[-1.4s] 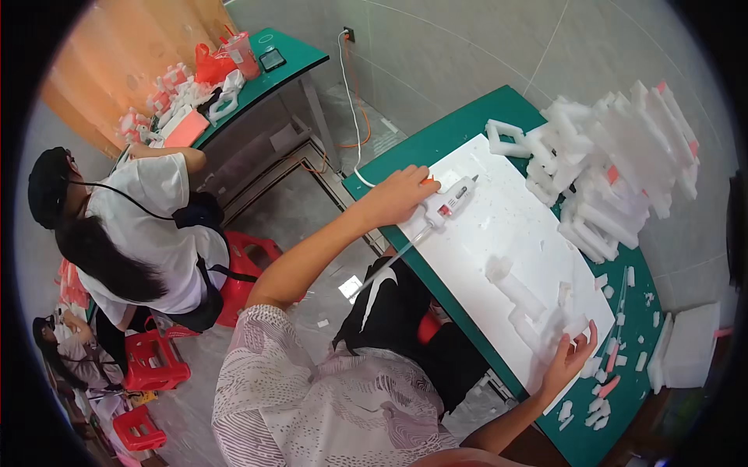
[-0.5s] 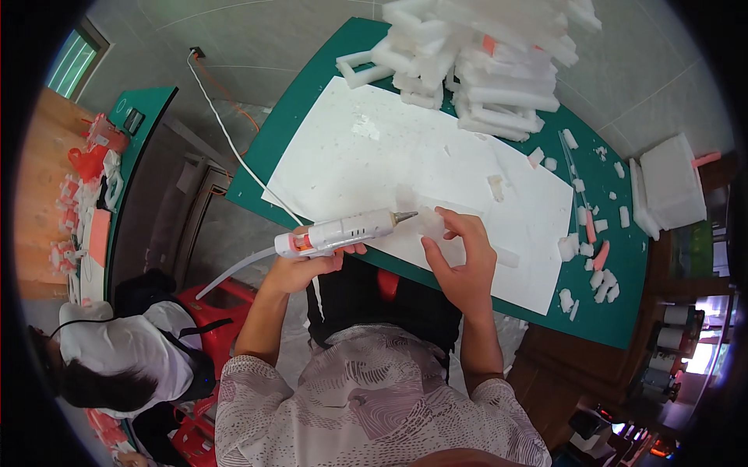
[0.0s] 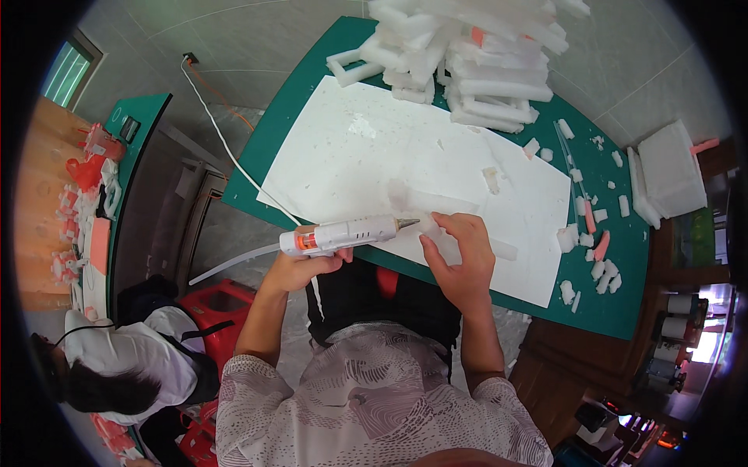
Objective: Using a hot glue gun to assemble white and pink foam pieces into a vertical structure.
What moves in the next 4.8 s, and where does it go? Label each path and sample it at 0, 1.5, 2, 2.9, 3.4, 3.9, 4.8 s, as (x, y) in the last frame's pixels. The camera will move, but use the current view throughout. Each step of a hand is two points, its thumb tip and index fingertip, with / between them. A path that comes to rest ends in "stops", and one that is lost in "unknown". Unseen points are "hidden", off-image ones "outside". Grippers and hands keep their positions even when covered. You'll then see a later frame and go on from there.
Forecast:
white hot glue gun: (345, 235) (310, 174) (324, 162) stops
small white foam block: (430, 225) (501, 215) (508, 220) (502, 214) (490, 211) (486, 210) (484, 208)
left hand: (334, 263)/(340, 254) (293, 188)/(297, 166) (297, 189)/(304, 153) (382, 216)/(374, 175) (390, 212)/(380, 168) (390, 210)/(383, 171) (394, 211)/(388, 172)
right hand: (425, 238)/(433, 216) (517, 220)/(509, 203) (509, 231)/(513, 214) (504, 222)/(505, 197) (491, 221)/(492, 197) (487, 219)/(487, 194) (482, 217)/(482, 197)

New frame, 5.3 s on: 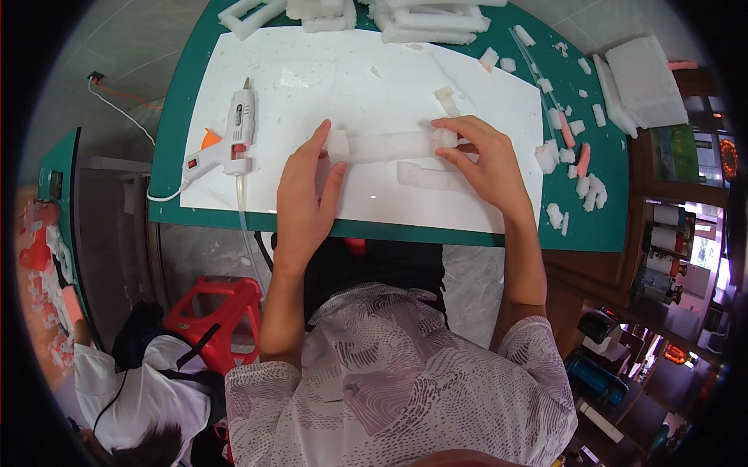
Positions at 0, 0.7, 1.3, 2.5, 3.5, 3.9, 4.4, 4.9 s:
left hand: (339, 165)/(323, 123) (328, 169)/(320, 134) (327, 176)/(318, 140) (324, 165)/(311, 128) (330, 163)/(320, 125) (333, 164)/(323, 125) (335, 165)/(326, 128) (338, 166)/(330, 129)
right hand: (442, 150)/(436, 125) (438, 157)/(443, 128) (436, 162)/(441, 124) (464, 169)/(472, 110) (548, 173)/(550, 149) (469, 155)/(460, 127) (459, 153)/(451, 127) (450, 154)/(444, 127)

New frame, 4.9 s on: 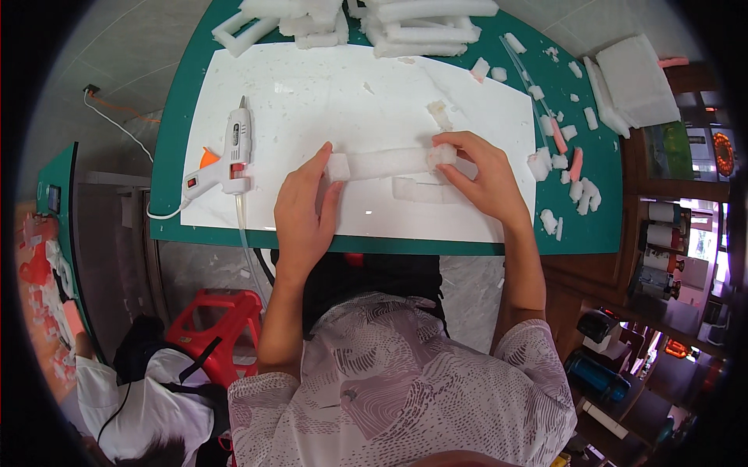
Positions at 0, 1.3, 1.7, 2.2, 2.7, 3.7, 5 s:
long white foam strip with end block: (388, 162) (377, 160) (373, 163) (376, 155) (381, 139) (359, 175) (332, 167)
small white foam block: (442, 155) (428, 153) (426, 155) (429, 152) (433, 150) (396, 183) (358, 150)
thin yellowish foam scrap: (439, 116) (439, 116) (439, 116) (439, 116) (439, 116) (439, 116) (452, 143)
left hand: (334, 182)/(325, 146) (322, 181)/(311, 142) (319, 184)/(307, 144) (320, 170)/(303, 124) (362, 168)/(369, 118) (359, 201)/(372, 163) (337, 188)/(323, 143)
right hand: (443, 166)/(436, 140) (427, 163)/(425, 139) (424, 167)/(424, 144) (425, 166)/(422, 140) (428, 144)/(419, 137) (419, 155)/(406, 152) (458, 133)/(445, 121)

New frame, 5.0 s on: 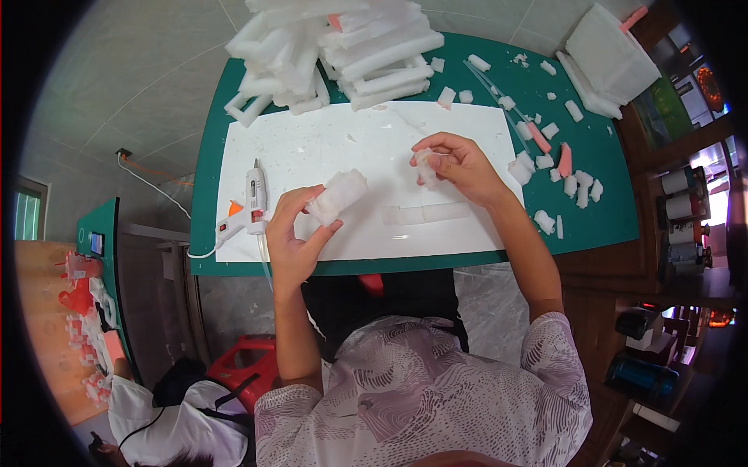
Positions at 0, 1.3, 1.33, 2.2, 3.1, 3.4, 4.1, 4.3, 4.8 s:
long white foam strip with end block: (327, 205) (342, 203) (342, 203) (340, 200) (340, 198) (340, 199) (347, 187) (348, 186) (363, 174)
small white foam block: (346, 189) (374, 183) (373, 184) (362, 189) (359, 188) (361, 190) (388, 181) (389, 181) (400, 181)
thin yellowish foam scrap: (427, 169) (474, 154) (472, 155) (464, 154) (471, 149) (475, 147) (481, 174) stops
left hand: (335, 222)/(316, 188) (357, 218)/(344, 181) (357, 218)/(344, 181) (347, 222)/(334, 188) (344, 221)/(328, 187) (347, 221)/(332, 187) (365, 214)/(361, 180) (365, 214)/(362, 180) (368, 209)/(370, 176)
right hand: (426, 158)/(416, 152) (471, 150)/(468, 149) (470, 151)/(468, 149) (464, 152)/(456, 154) (469, 146)/(467, 139) (473, 149)/(470, 136) (382, 218)/(388, 206) (399, 212)/(405, 202) (411, 192)/(412, 185)

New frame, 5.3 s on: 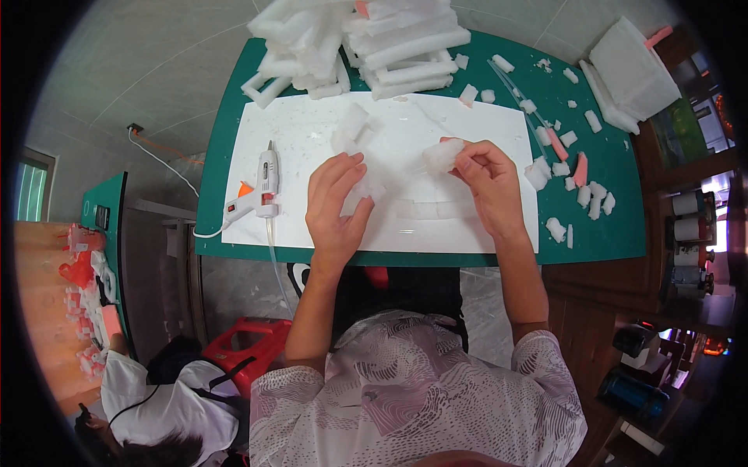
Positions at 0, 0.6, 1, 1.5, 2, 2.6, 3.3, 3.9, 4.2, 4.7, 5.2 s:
small white foam block: (444, 156) (429, 147) (433, 142) stops
left hand: (364, 194)/(362, 165) (360, 197)/(364, 170) (362, 192)/(366, 169) (370, 196)/(373, 173) (372, 195)/(374, 174) (371, 195)/(370, 181) (368, 193)/(369, 182) (379, 190)/(370, 183) (379, 187)/(369, 183) (370, 191)/(366, 182) (234, 216)/(238, 184)
right hand: (454, 159)/(452, 153) (439, 152)/(438, 151) (430, 161)/(429, 159) (398, 179)/(401, 173) (394, 183)/(397, 178) (415, 181)/(400, 175) (409, 198)/(389, 189) (421, 190)/(398, 172) (418, 194)/(393, 179) (413, 196)/(391, 180) (415, 181)/(407, 164)

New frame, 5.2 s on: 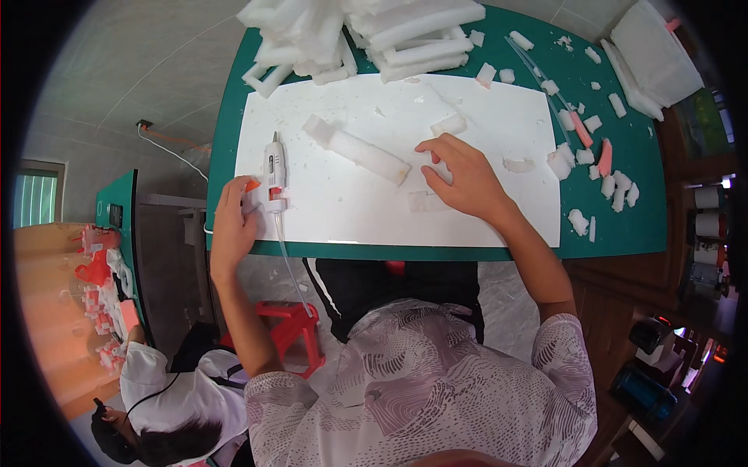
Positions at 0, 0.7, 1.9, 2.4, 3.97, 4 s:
white hot glue gun: (273, 176) (318, 210) (367, 216) (365, 217) stops
left hand: (243, 210)/(245, 178) (290, 221)/(297, 192) (321, 224)/(346, 201) (318, 227)/(342, 203) (315, 229)/(340, 205) (313, 230)/(338, 206)
right hand: (429, 168)/(421, 151) (444, 147)/(434, 136) (426, 157)/(397, 155) (412, 154)/(389, 161) (405, 155)/(391, 162) (405, 154)/(391, 162)

